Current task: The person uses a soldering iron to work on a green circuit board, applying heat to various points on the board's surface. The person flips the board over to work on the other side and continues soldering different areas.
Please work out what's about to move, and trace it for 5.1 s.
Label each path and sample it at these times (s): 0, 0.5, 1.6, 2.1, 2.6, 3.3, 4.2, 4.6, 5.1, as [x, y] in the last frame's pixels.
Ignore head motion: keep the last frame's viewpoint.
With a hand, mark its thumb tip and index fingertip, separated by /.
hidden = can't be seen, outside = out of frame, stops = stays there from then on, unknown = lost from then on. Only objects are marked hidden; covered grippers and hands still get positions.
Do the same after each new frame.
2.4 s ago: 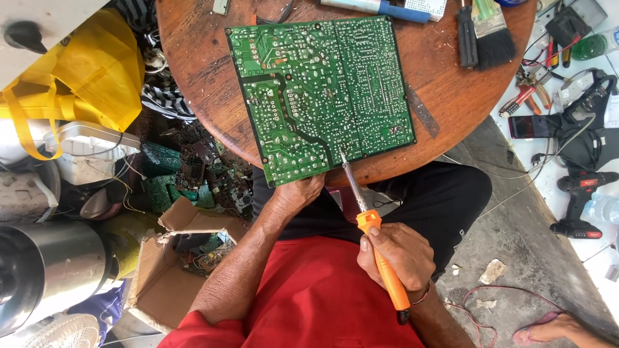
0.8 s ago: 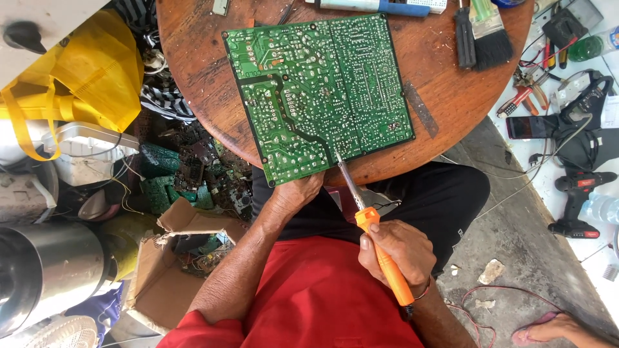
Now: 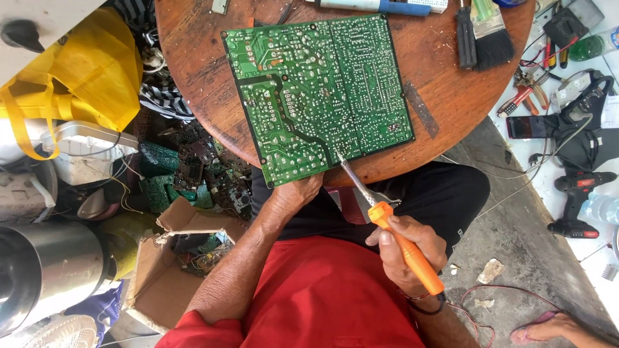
orange-handled soldering iron: [388, 224] [387, 225] [377, 230] [380, 230] [395, 220] [406, 220] [378, 183] [367, 220] [367, 219]
right hand: [386, 231]/[389, 222] [382, 230]/[392, 226] [370, 235]/[376, 228] [373, 235]/[381, 228] [391, 225]/[397, 222] [399, 228]/[409, 217] [359, 201]/[371, 180] [358, 233]/[366, 220] [362, 232]/[367, 218]

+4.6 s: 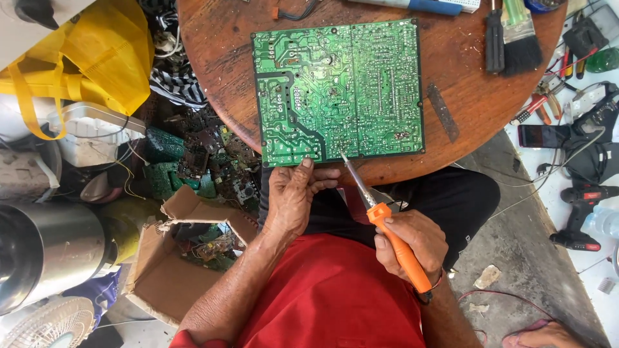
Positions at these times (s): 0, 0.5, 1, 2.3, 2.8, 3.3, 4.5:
orange-handled soldering iron: [385, 223] [385, 222] [383, 223] [376, 219] [371, 217] [370, 217] [375, 216]
left hand: [307, 157]/[321, 168] [306, 162]/[304, 156] [309, 162]/[303, 151] [313, 163]/[302, 151] [313, 163]/[301, 149] [314, 162]/[304, 152] [313, 159]/[307, 152]
right hand: [375, 236]/[384, 223] [380, 235]/[386, 221] [378, 235]/[384, 222] [367, 229]/[375, 216] [365, 226]/[369, 214] stops

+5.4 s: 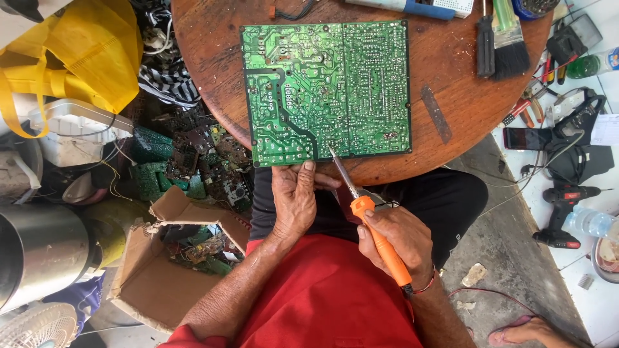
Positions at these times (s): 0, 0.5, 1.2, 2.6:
orange-handled soldering iron: [368, 217] [365, 219] [383, 223] [424, 247]
left hand: [309, 158]/[306, 152] [311, 158]/[305, 153] [314, 162]/[311, 161] [389, 7]/outside
right hand: [359, 227]/[363, 215] [357, 228]/[360, 214] [376, 230]/[382, 220] [414, 254]/[430, 247]

